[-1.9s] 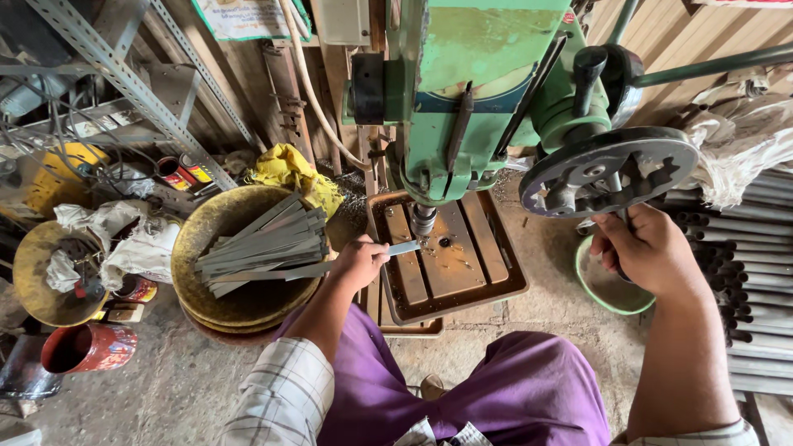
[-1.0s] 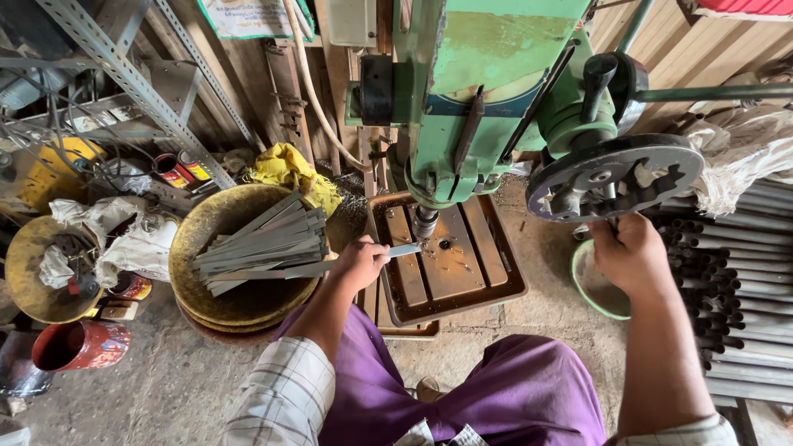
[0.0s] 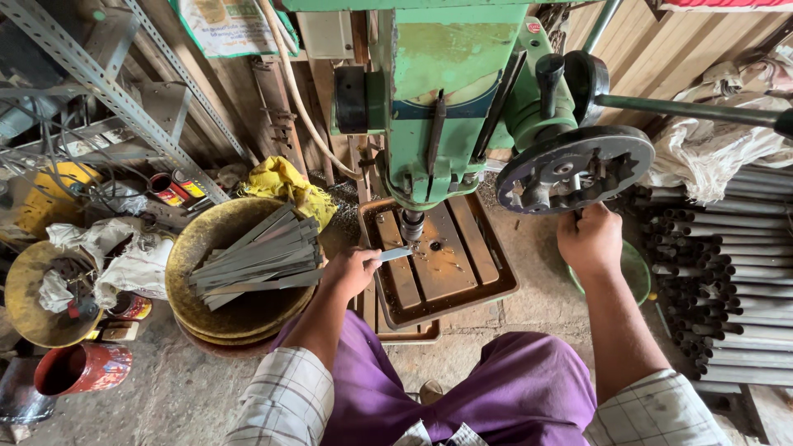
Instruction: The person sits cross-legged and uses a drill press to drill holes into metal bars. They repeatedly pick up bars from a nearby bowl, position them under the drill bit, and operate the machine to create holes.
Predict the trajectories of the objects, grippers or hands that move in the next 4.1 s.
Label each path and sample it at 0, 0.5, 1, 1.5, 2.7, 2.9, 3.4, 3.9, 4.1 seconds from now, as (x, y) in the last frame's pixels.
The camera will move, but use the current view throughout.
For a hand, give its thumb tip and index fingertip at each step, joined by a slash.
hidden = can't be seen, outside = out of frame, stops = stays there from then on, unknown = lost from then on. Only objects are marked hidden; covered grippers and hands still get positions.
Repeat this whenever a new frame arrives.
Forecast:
flat gray metal bar: (348, 265) (348, 265) (348, 264) (347, 265) (329, 229) (304, 221) (356, 287) (327, 242) (343, 266)
left hand: (378, 261)/(379, 252) (378, 260)/(379, 252) (378, 259)/(379, 251) (376, 261)/(378, 253) (330, 242)/(347, 232) (314, 248)/(319, 233) (366, 296)/(372, 280) (331, 242)/(332, 234) (356, 269)/(361, 256)
right hand: (566, 204)/(572, 208) (564, 202)/(571, 215) (563, 202)/(564, 201) (547, 197)/(554, 182) (584, 223)/(590, 226) (583, 225)/(590, 228) (602, 226)/(613, 220) (603, 227)/(617, 228) (600, 229)/(609, 227)

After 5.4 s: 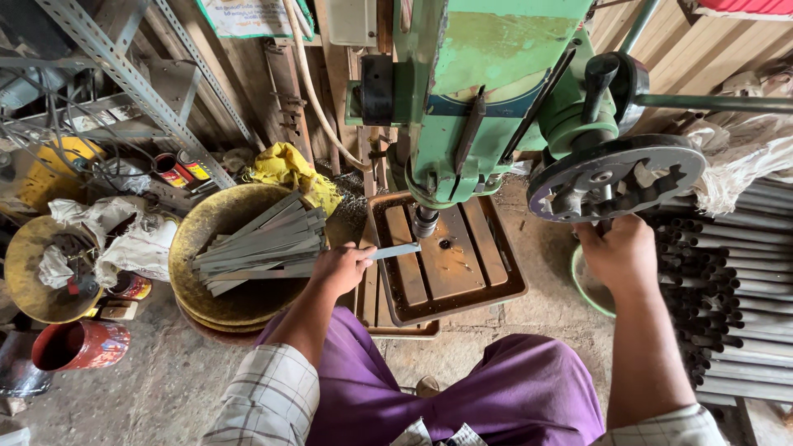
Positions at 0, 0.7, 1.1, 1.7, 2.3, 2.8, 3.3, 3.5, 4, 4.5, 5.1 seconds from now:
flat gray metal bar: (353, 258) (354, 257) (352, 257) (351, 258) (351, 257) (351, 255) (345, 256) (348, 267) (254, 338) hidden hidden
flat gray metal bar: hidden hidden hidden hidden hidden hidden hidden hidden hidden (274, 273) (335, 243)
three-spoke drill press feed handle: (627, 95) (627, 97) (619, 96) (620, 97) (620, 97) (621, 102) (613, 85) (615, 89) (643, 82) (650, 79) (633, 86)
left hand: (368, 261)/(375, 249) (368, 261)/(375, 249) (373, 259)/(376, 245) (375, 259)/(376, 249) (375, 258)/(376, 248) (374, 258)/(375, 248) (366, 258)/(369, 250) (351, 265)/(356, 256) (250, 336)/(254, 332) (280, 285)/(278, 271) (343, 250)/(349, 243)
right hand: (576, 223)/(595, 232) (580, 215)/(598, 233) (586, 209)/(590, 217) (584, 209)/(587, 222) (581, 211)/(587, 221) (575, 210)/(583, 213) (602, 230)/(615, 218) (612, 235)/(612, 225) (613, 226)/(612, 218) (618, 224)/(631, 247) (602, 232)/(613, 237)

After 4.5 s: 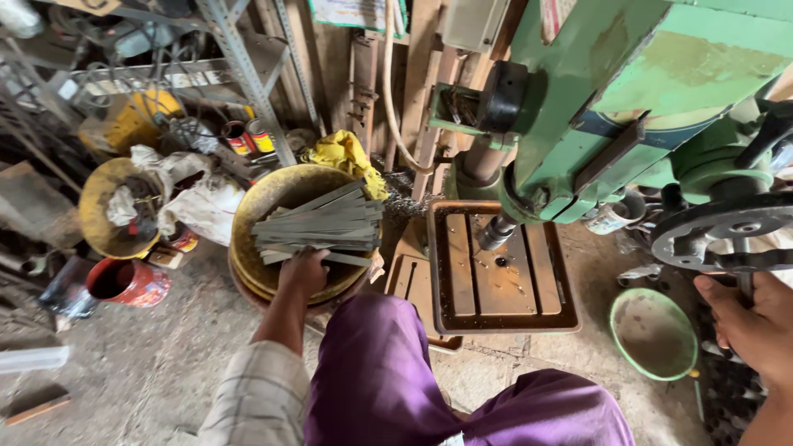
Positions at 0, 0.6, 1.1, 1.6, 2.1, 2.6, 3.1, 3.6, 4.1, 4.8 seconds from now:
flat gray metal bar: (322, 255) (391, 239) (403, 255) (403, 256) (404, 255) (402, 255) (401, 254) (402, 252) (401, 254) (398, 240)
three-spoke drill press feed handle: (766, 139) (750, 143) (739, 146) (725, 150) (725, 150) (722, 148) (722, 148) (720, 149) (728, 152) (738, 142)
left hand: (326, 268)/(325, 254) (398, 247)/(404, 241) (428, 261)/(430, 254) (429, 258)/(428, 258) (430, 260)/(430, 255) (429, 257)/(427, 255) (428, 256)/(426, 255) (428, 257)/(428, 253) (427, 259)/(427, 254) (408, 243)/(409, 247)
right hand: (698, 278)/(707, 304) (685, 282)/(694, 290) (680, 280)/(686, 289) (658, 261)/(667, 284) (661, 256)/(666, 269) (658, 256)/(661, 263) (655, 254)/(659, 265) (650, 254)/(653, 266) (646, 249)/(655, 229) (689, 281)/(695, 278)

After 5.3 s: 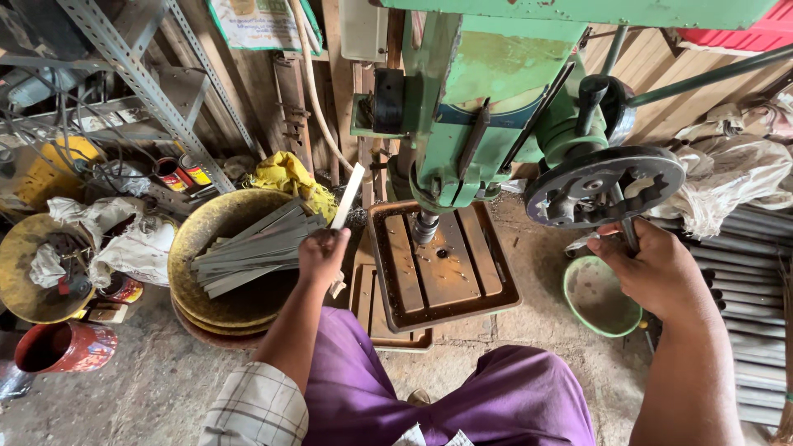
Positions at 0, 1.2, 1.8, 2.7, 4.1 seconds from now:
flat gray metal bar: (338, 221) (352, 263) stops
left hand: (345, 233)/(340, 245) (366, 265)/(373, 256) (365, 265)/(372, 256) (364, 266)/(371, 257) (385, 263)/(386, 251)
right hand: (593, 246)/(603, 237) (592, 244)/(603, 243) (581, 240)/(592, 237) (574, 236)/(590, 237) (578, 222)/(585, 229)

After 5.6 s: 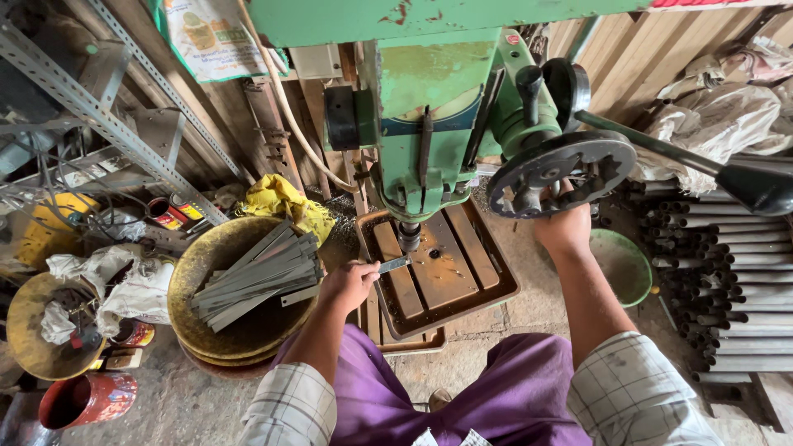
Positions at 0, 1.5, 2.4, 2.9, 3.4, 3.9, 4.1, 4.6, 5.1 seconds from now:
flat gray metal bar: hidden (256, 296) (346, 282) (339, 277) stops
three-spoke drill press feed handle: (570, 103) (616, 104) (562, 91) (558, 89) (562, 94) stops
left hand: (376, 273)/(379, 265) (262, 295)/(265, 287) (360, 283)/(363, 270) (360, 276)/(363, 265) stops
right hand: (544, 191)/(545, 180) (594, 232)/(622, 256) (565, 225)/(577, 225) (551, 222)/(561, 221) (546, 219)/(569, 232) (546, 206)/(553, 211) stops

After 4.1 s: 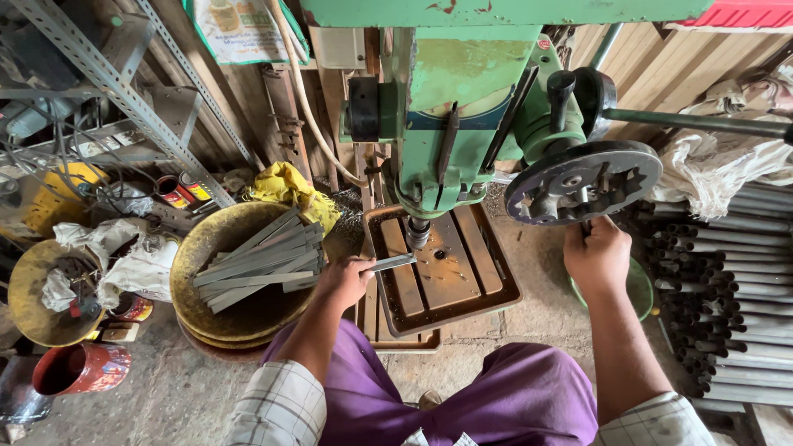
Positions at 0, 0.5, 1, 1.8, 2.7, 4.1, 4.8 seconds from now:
flat gray metal bar: (349, 273) (349, 273) (349, 273) (348, 273) (337, 258) (334, 259) (349, 273)
left hand: (371, 273)/(374, 262) (370, 273)/(373, 263) (369, 272)/(375, 263) (369, 273)/(373, 266) (343, 253)/(345, 256) (349, 254)/(346, 253) (363, 275)/(371, 263)
right hand: (573, 217)/(580, 228) (570, 215)/(574, 221) (572, 217)/(576, 222) (566, 220)/(572, 215) (592, 238)/(600, 231) (590, 243)/(595, 236) (575, 241)/(587, 239)

